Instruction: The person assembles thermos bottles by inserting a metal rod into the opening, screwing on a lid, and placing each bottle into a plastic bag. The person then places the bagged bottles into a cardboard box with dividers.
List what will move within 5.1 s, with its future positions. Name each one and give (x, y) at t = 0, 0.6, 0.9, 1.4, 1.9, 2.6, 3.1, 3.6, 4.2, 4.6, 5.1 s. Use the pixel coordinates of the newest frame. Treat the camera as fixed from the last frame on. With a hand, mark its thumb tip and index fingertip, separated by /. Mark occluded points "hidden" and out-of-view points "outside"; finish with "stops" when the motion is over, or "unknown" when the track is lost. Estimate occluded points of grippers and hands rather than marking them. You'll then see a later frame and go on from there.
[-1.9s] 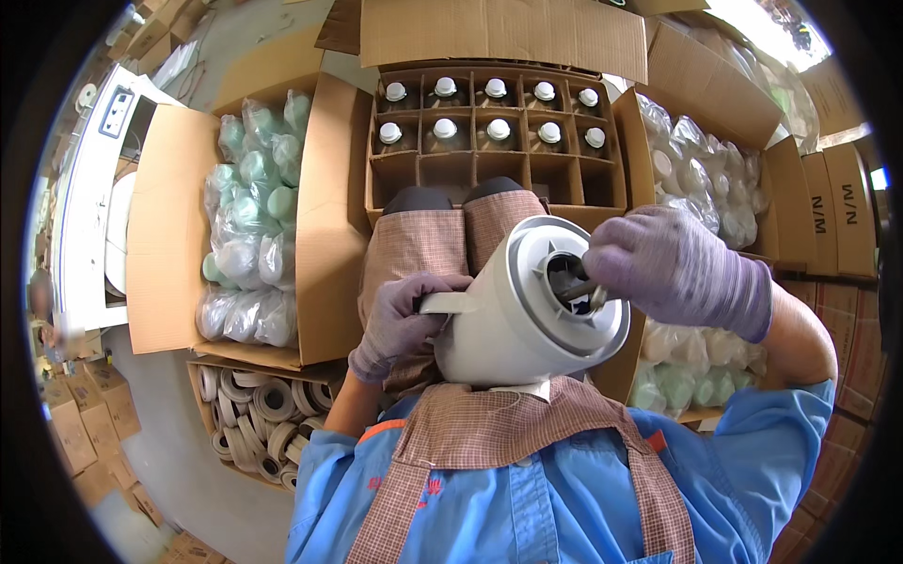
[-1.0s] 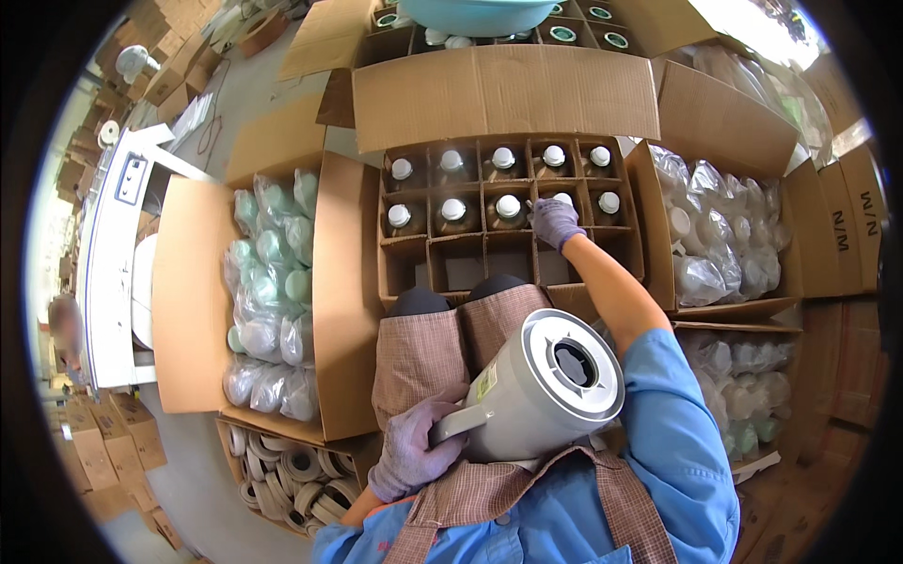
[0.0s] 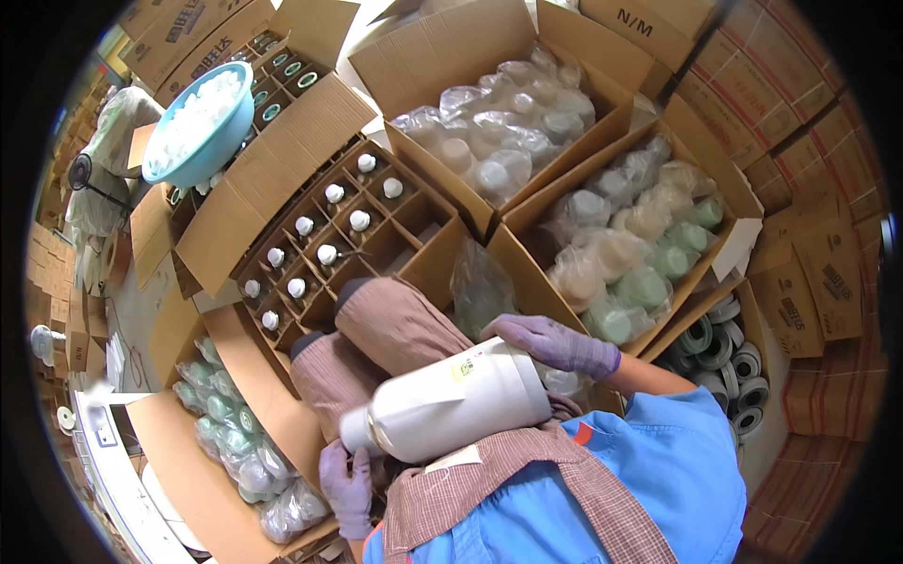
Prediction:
white thermos with handle: (449, 403) (372, 404) (371, 406) (388, 401) (412, 386) (412, 386) (412, 386) (397, 379) (459, 337) (583, 219) (548, 252)
clear plastic bag: (580, 214) (580, 214) (571, 220) (389, 209) (269, 256) (281, 294) (307, 352) (341, 392) (467, 323) (589, 214) (553, 251)
left hand: (363, 450)/(345, 442) (281, 336)/(297, 313) (281, 338)/(295, 314) (265, 306)/(280, 279) (281, 270)/(275, 252) (275, 314)/(270, 305) (344, 433)/(336, 418) (412, 500)/(413, 494) (404, 489)/(411, 474) (372, 423)/(383, 414) (381, 397)/(391, 391)
right hand: (503, 334)/(491, 342) (444, 371)/(442, 363) (577, 205)/(585, 197) (361, 160)/(362, 171) (294, 252)/(269, 209) (314, 246)/(318, 254) (416, 363)/(411, 354) (466, 434)/(453, 431) (532, 301)/(519, 297) (610, 246)/(613, 230) (563, 266)/(565, 263)

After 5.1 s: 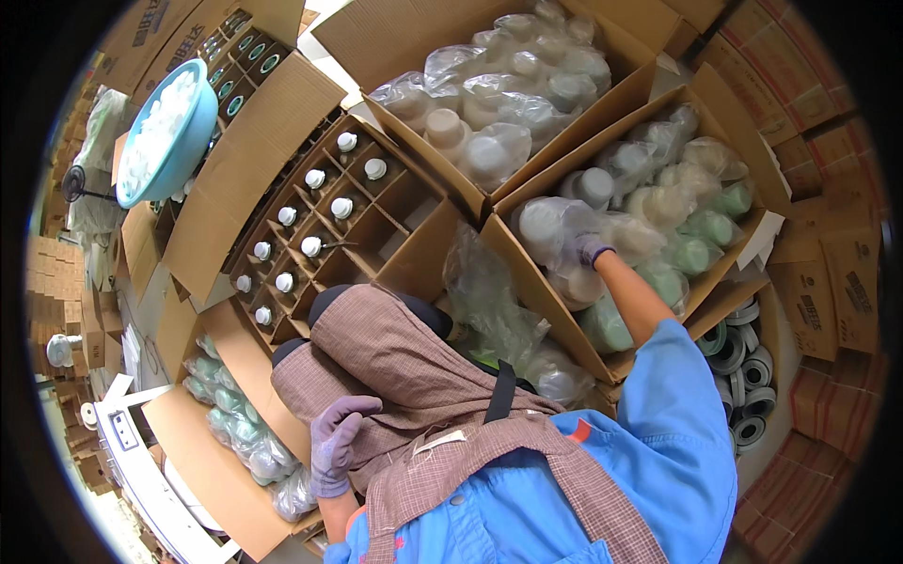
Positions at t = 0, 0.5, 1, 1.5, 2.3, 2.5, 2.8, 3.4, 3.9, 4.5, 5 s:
white thermos with handle: (590, 189) (593, 187) (588, 191) (600, 171) (290, 427) (272, 420) (251, 412) (271, 438) (302, 442) (405, 385) (455, 324)
silver glass liner with white cap: (265, 317) (265, 317) (265, 317) (265, 317) (265, 317) (265, 317) (285, 311) (199, 372) (267, 379) hidden hidden
gray thermos cup lid: (597, 185) (600, 184) (596, 188) (615, 154) hidden hidden hidden hidden hidden (349, 464) (336, 464)
left hand: (358, 418)/(371, 407) (339, 399)/(357, 388) (324, 413)/(340, 403) (312, 428)/(324, 411) (294, 428)/(282, 414) (285, 420)/(282, 405) (274, 435)/(266, 408) (193, 372)/(206, 321) (253, 398)/(248, 337) (376, 458)/(335, 424) (338, 457)/(360, 438)
right hand: (571, 245)/(574, 240) (597, 199)/(598, 200) (577, 210)/(588, 218) (596, 199)/(599, 205) (304, 309)/(290, 311) (279, 306)/(263, 296) (294, 313)/(280, 309) (234, 367)/(197, 387) (296, 355)/(263, 336) (505, 304)/(486, 285) (523, 312)/(512, 301)

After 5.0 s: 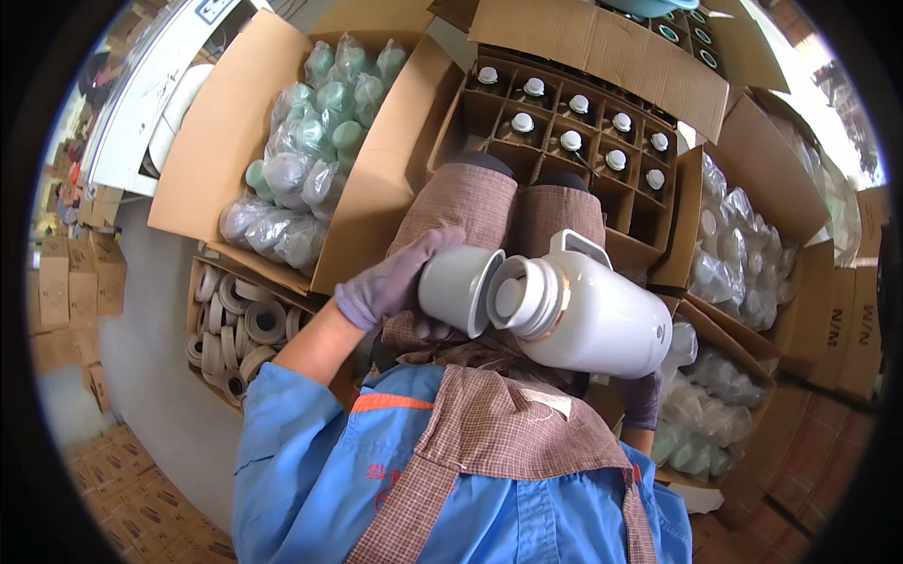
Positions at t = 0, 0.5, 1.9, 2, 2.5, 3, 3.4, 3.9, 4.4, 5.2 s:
white thermos with handle: (590, 313) (598, 294) (594, 260) (592, 261) (605, 276) (620, 277) (644, 331) (556, 241) (522, 258) (538, 273)
gray thermos cup lid: (459, 288) (457, 305) (457, 305) (457, 305) (457, 305) (474, 323) (491, 320) (488, 321) (486, 322) hidden
gray threaded thermos base: hidden hidden hidden hidden hidden hidden hidden hidden (579, 532) (736, 385)
left hand: (468, 285)/(477, 291) (547, 286)/(540, 203) (547, 212)/(514, 132) (546, 215)/(516, 133) (566, 261)/(544, 124) (493, 356)/(506, 221) (474, 334)/(492, 289) (430, 133)/(442, 105) (486, 139)/(484, 144) (540, 130)/(548, 89)
right hand: (620, 360)/(625, 347) (621, 357)/(636, 320) (656, 304)/(640, 279) (655, 305)/(641, 279) (656, 301)/(645, 276) (696, 344)/(697, 320) (695, 408)/(717, 382) (461, 210)/(489, 191) (605, 534)/(610, 544) (732, 430)/(738, 421)

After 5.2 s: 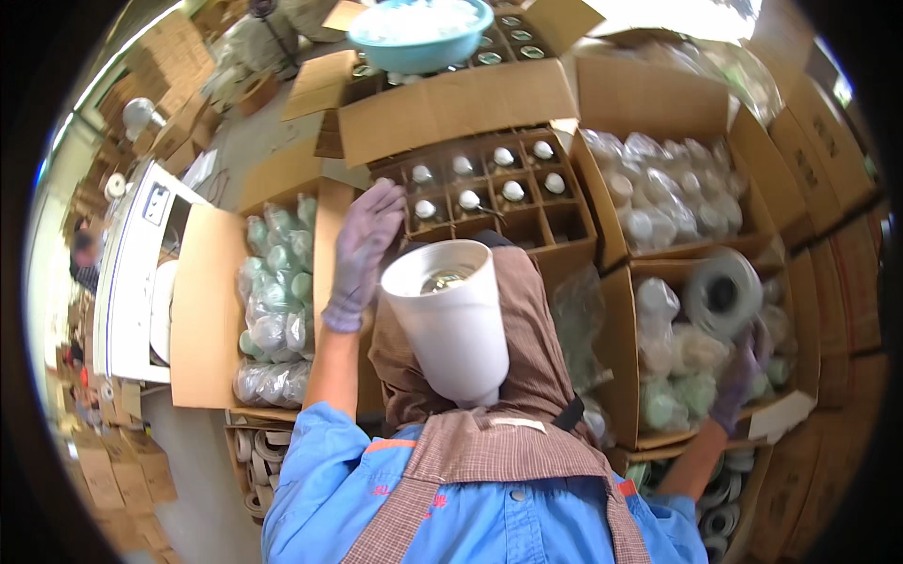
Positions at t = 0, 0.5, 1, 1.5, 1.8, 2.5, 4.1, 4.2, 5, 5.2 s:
white thermos with handle: (451, 324) (451, 324) (451, 324) (451, 324) (451, 324) (435, 326) (422, 306) (422, 306) (417, 320) (457, 334)
gray threaded thermos base: (724, 295) (391, 164) (396, 165) (419, 260) (422, 266) (409, 266) (406, 257) (406, 257) (401, 280) (449, 295)
left hand: (387, 225)/(388, 188) (368, 190)/(372, 163) (389, 184)/(382, 162) (401, 307)/(414, 247) (407, 311)/(417, 256) (365, 238)/(404, 228) (342, 242)/(355, 221) (333, 240)/(343, 216) (366, 239)/(434, 223) (425, 309)/(442, 294)
right hand: (748, 334)/(750, 322) (424, 177)/(408, 121) (408, 189)/(422, 138) (472, 248)/(440, 223) (476, 277)/(444, 244) (404, 388)/(380, 302) (468, 255)/(444, 209) (477, 220)/(458, 190) (439, 349)/(407, 293) (510, 314)/(480, 289)

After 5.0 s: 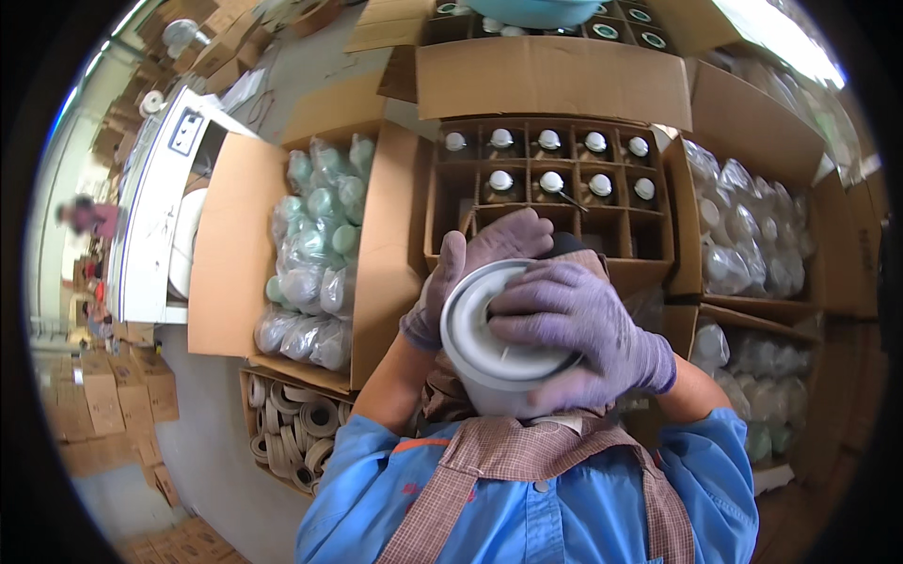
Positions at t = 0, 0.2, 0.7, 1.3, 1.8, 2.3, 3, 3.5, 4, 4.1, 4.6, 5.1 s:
white thermos with handle: (508, 360) (540, 371) (513, 356) (531, 365) (548, 362) (541, 369) (534, 378) (565, 361) (531, 344) (532, 343) (533, 354) (498, 361)
metal pronged tool: (570, 200) (570, 200) (570, 201) (589, 325) (622, 310) hidden hidden (623, 312) (580, 190) (578, 195) stops
gray threaded thermos base: (508, 321) (561, 354) (521, 319) (551, 340) (582, 332) (573, 353) (561, 373) (609, 337) (561, 299) (561, 297) (601, 324) (573, 413)
left hand: (460, 236)/(540, 227) (506, 323)/(522, 302) (460, 369)/(459, 327) (477, 347)/(494, 310) (503, 388)/(499, 330) (504, 388)/(512, 332) (485, 382)/(510, 323) (531, 398)/(511, 342) (506, 373)/(475, 325) (506, 373)/(475, 325) (472, 367)/(460, 324) (396, 270)/(406, 257)
right hand: (534, 412)/(506, 330) (617, 390)/(590, 346) (575, 207)/(574, 207) (609, 322)/(594, 303) (612, 299)/(648, 317) (600, 371)/(609, 337) (610, 375)/(597, 371) (604, 311)/(628, 333) (582, 199)/(587, 198) (579, 201)/(582, 198) (583, 307)/(568, 268) (606, 395)/(608, 375)

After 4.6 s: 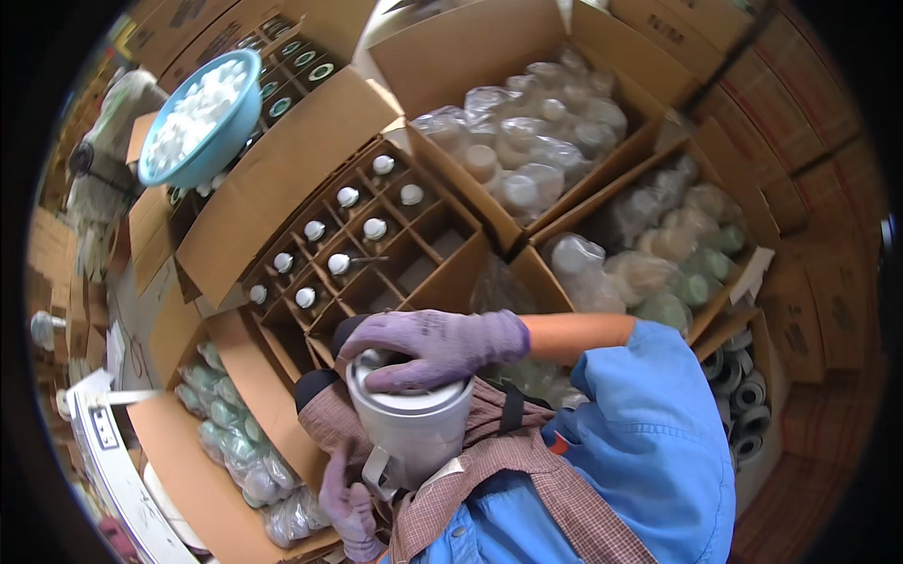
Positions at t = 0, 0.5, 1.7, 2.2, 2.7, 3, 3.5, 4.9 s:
white thermos with handle: (412, 420) (397, 440) (389, 417) (397, 411) (397, 411) (397, 411) (397, 411) (628, 235)
clear plastic bag: (635, 211) (635, 211) (432, 237) (324, 257) (302, 259) (317, 311) (350, 370) (626, 232)
gray thermos cup lid: hidden (311, 453) (331, 370) (333, 369) (333, 369) (333, 369) (333, 369) (670, 221)
gray threaded thermos base: (409, 378) (491, 430) hidden hidden hidden hidden hidden hidden
left hand: (363, 473)/(341, 443) (273, 440)/(278, 421) (254, 344)/(278, 312) (297, 270)/(304, 265) (330, 303)/(288, 269) (274, 354)/(271, 341) (359, 466)/(354, 456) (431, 398)/(441, 381)
right hand: (376, 385)/(354, 356) (496, 403)/(487, 384) (386, 179)/(371, 190) (285, 195)/(286, 195) (318, 248)/(317, 254) (318, 293)/(328, 305) (416, 364)/(416, 359) (632, 276)/(643, 265)

